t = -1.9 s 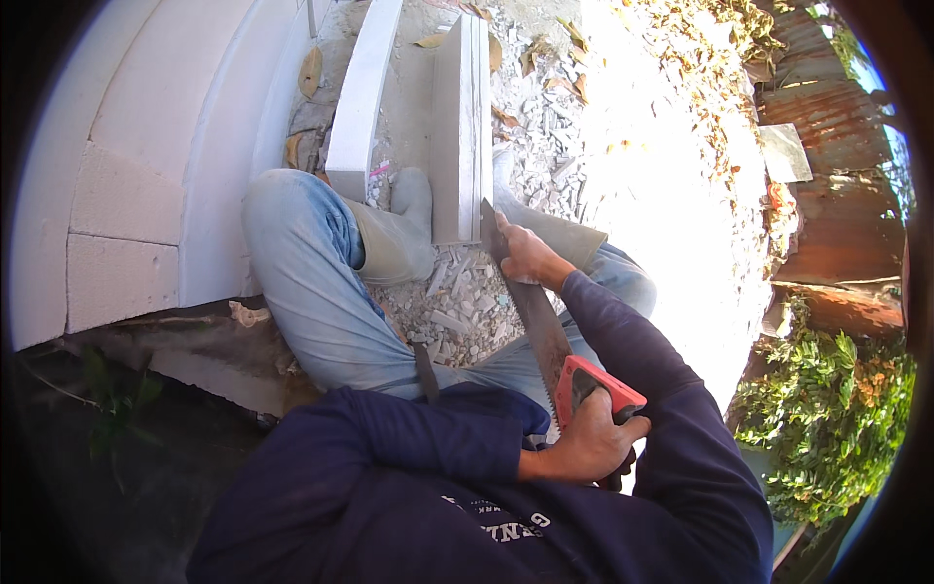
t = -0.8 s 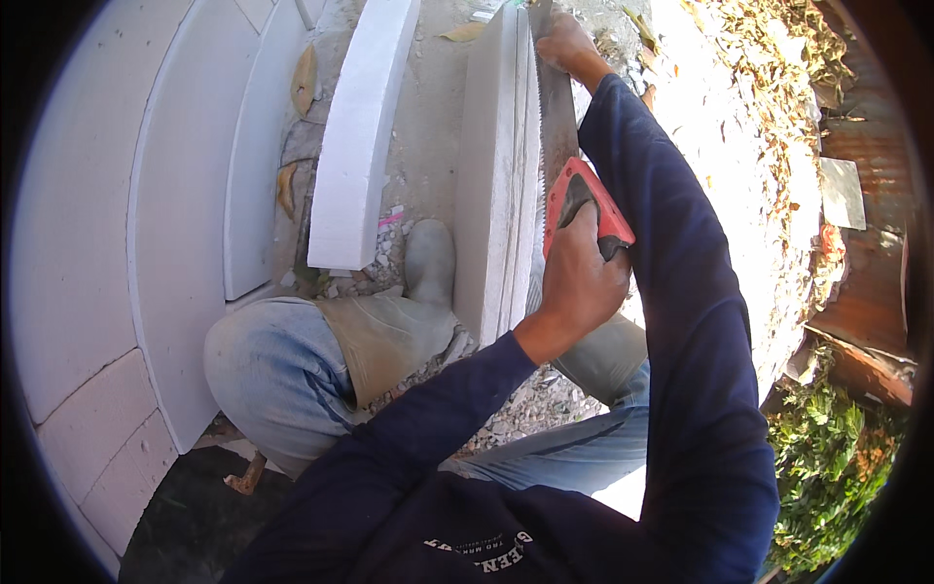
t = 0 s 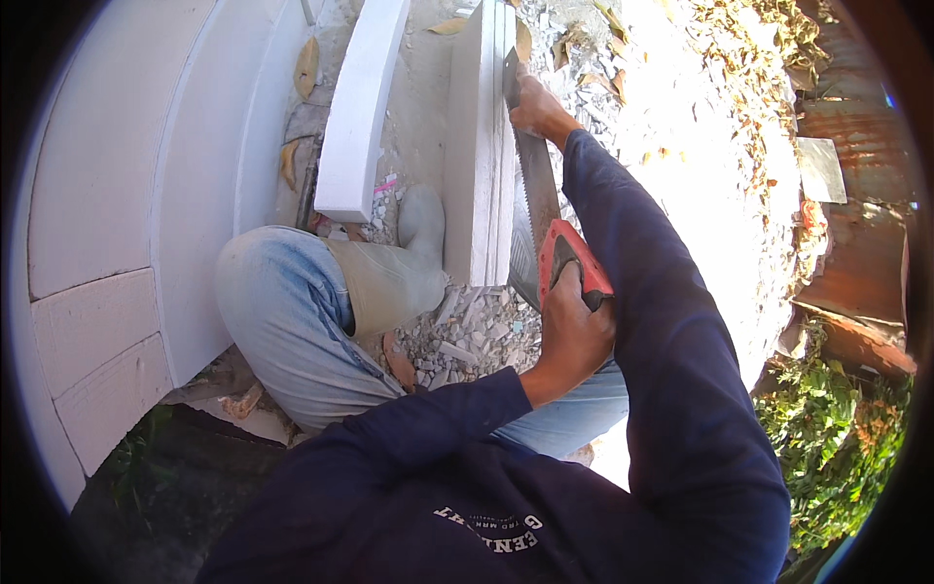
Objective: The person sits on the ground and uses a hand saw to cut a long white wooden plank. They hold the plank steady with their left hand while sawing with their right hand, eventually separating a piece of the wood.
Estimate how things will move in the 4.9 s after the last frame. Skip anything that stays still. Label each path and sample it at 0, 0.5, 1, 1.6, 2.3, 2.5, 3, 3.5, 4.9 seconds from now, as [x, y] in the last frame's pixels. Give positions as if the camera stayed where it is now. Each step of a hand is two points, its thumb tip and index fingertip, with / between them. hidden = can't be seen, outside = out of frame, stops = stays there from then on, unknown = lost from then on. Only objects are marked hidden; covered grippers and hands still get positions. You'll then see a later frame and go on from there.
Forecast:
hand saw with red handle: [543, 204] [550, 370] [584, 363] [535, 117] [539, 182] [535, 250] [554, 418] [558, 269] [518, 134]
left hand: [614, 284]/[598, 284] [608, 463]/[607, 454] [641, 500]/[634, 484] [589, 182]/[586, 172] [610, 257]/[592, 258] [600, 345]/[590, 338] [635, 523]/[628, 513] [602, 396]/[587, 386] [569, 216]/[553, 212]
right hand: [517, 107]/[527, 65] [526, 262]/[529, 203] [575, 230]/[591, 165] [517, 33]/[517, 13] [515, 93]/[524, 53] [516, 154]/[524, 100] [521, 343]/[515, 284] [568, 151]/[600, 100] [516, 99]/[523, 68]

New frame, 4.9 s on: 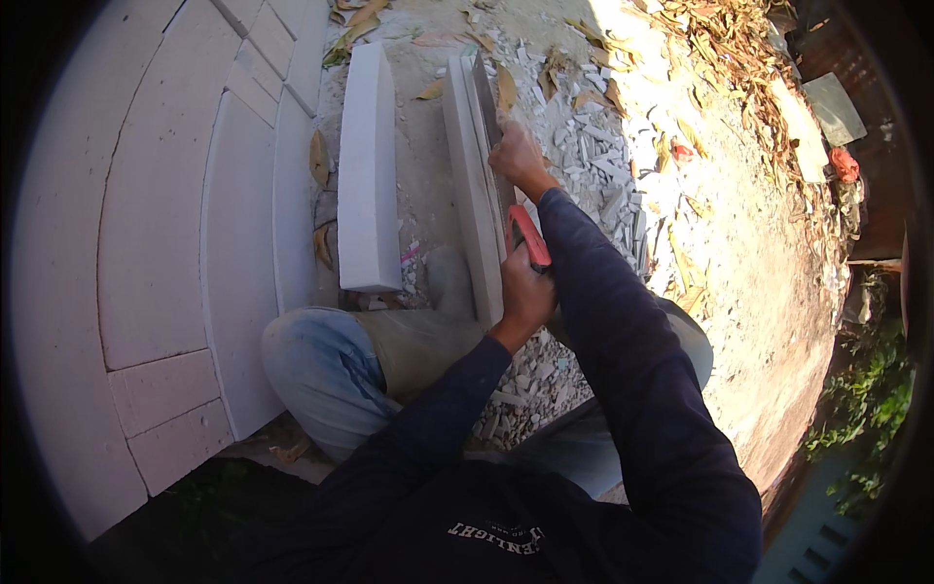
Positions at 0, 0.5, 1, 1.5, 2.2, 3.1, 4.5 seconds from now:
hand saw with red handle: [505, 182] [506, 192] [508, 186] [504, 185] [505, 169] [516, 251] [510, 284]
left hand: [566, 250]/[552, 250] [565, 255]/[555, 252] [553, 250]/[552, 255] [551, 249]/[552, 250] [550, 223]/[552, 224] [556, 330]/[552, 328] [548, 389]/[539, 388]
right hand: [500, 147]/[499, 115] [502, 151]/[504, 121] [491, 150]/[493, 140] [484, 149]/[488, 144] [483, 128]/[486, 125] [506, 211]/[515, 201] [498, 252]/[499, 249]

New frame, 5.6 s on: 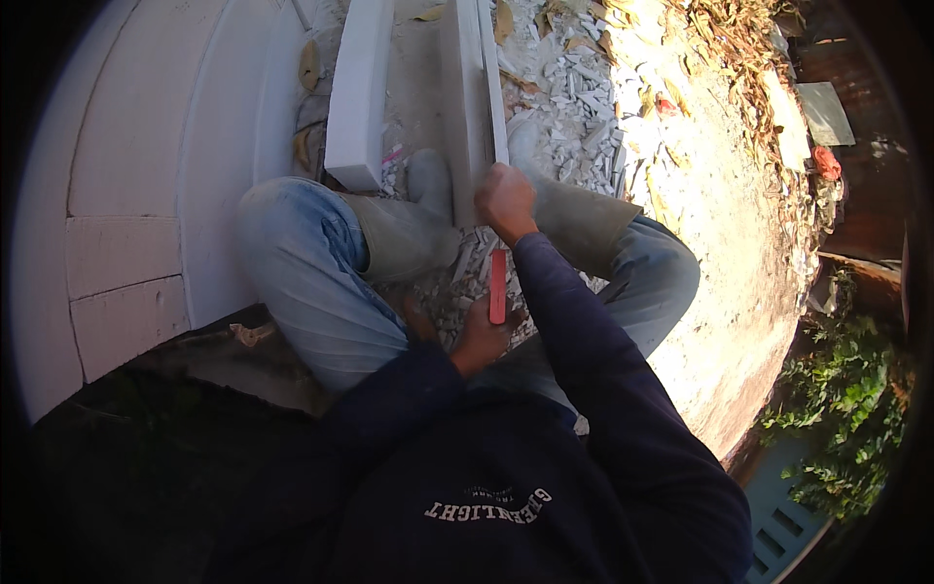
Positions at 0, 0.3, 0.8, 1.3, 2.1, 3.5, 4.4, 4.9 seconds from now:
hand saw with red handle: [495, 197] [510, 208] [500, 202] [501, 203] [409, 151] [365, 130] [468, 177] [489, 204]
long white grooved block: [473, 99] [473, 99] [473, 99] [473, 99] [468, 92] [562, 81] [633, 91] [583, 92]
left hand: [523, 319]/[511, 313] [553, 314]/[551, 291] [540, 304]/[527, 293] [537, 311]/[527, 298] [452, 164]/[427, 194] [424, 119]/[413, 139] [510, 251]/[489, 245] [499, 237]/[494, 228]
right hand: [486, 185]/[491, 185] [503, 182]/[516, 188] [500, 189]/[509, 198] [497, 189]/[509, 197] [452, 220]/[512, 191] [631, 115]/[664, 108] [706, 24]/[703, 13] [684, 51]/[693, 72]

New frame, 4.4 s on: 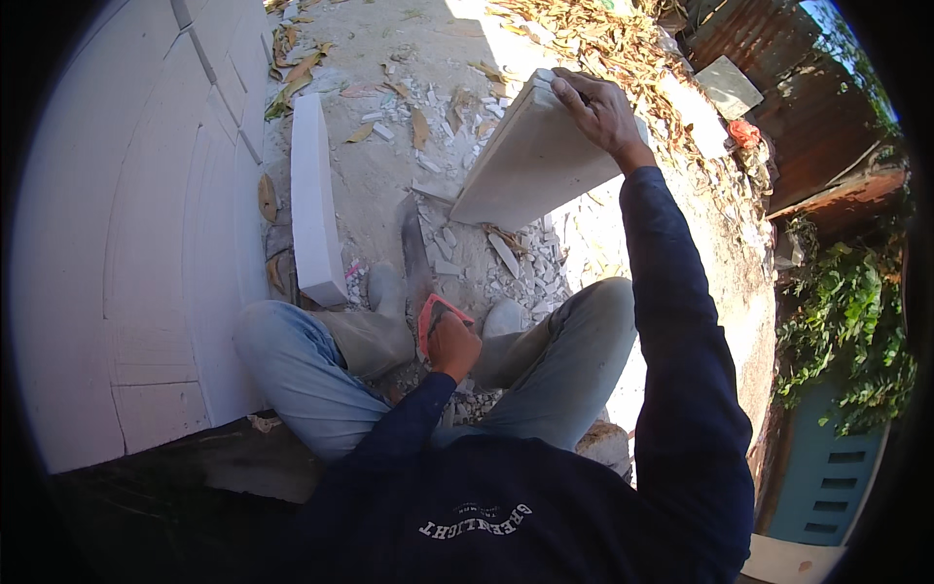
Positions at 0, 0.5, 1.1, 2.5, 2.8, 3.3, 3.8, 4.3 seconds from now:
hand saw with red handle: [419, 274] [443, 293] [452, 315] stops
long white grooved block: [537, 158] [535, 179] [564, 172] [578, 175] [572, 176] [557, 186] [557, 198] [565, 199]
left hand: [470, 327]/[452, 327] [459, 318]/[455, 313] [551, 106]/[542, 118] [530, 183]/[537, 164] [510, 161]/[508, 142] [458, 239]/[459, 224] [484, 239]/[480, 222] [453, 243]/[446, 223]
right hand: [555, 85]/[558, 72] [538, 121]/[556, 131] [618, 118]/[615, 121] [645, 133]/[641, 130] [647, 132]/[638, 131] [655, 136]/[645, 133] [670, 147]/[655, 143] [687, 149]/[671, 145]

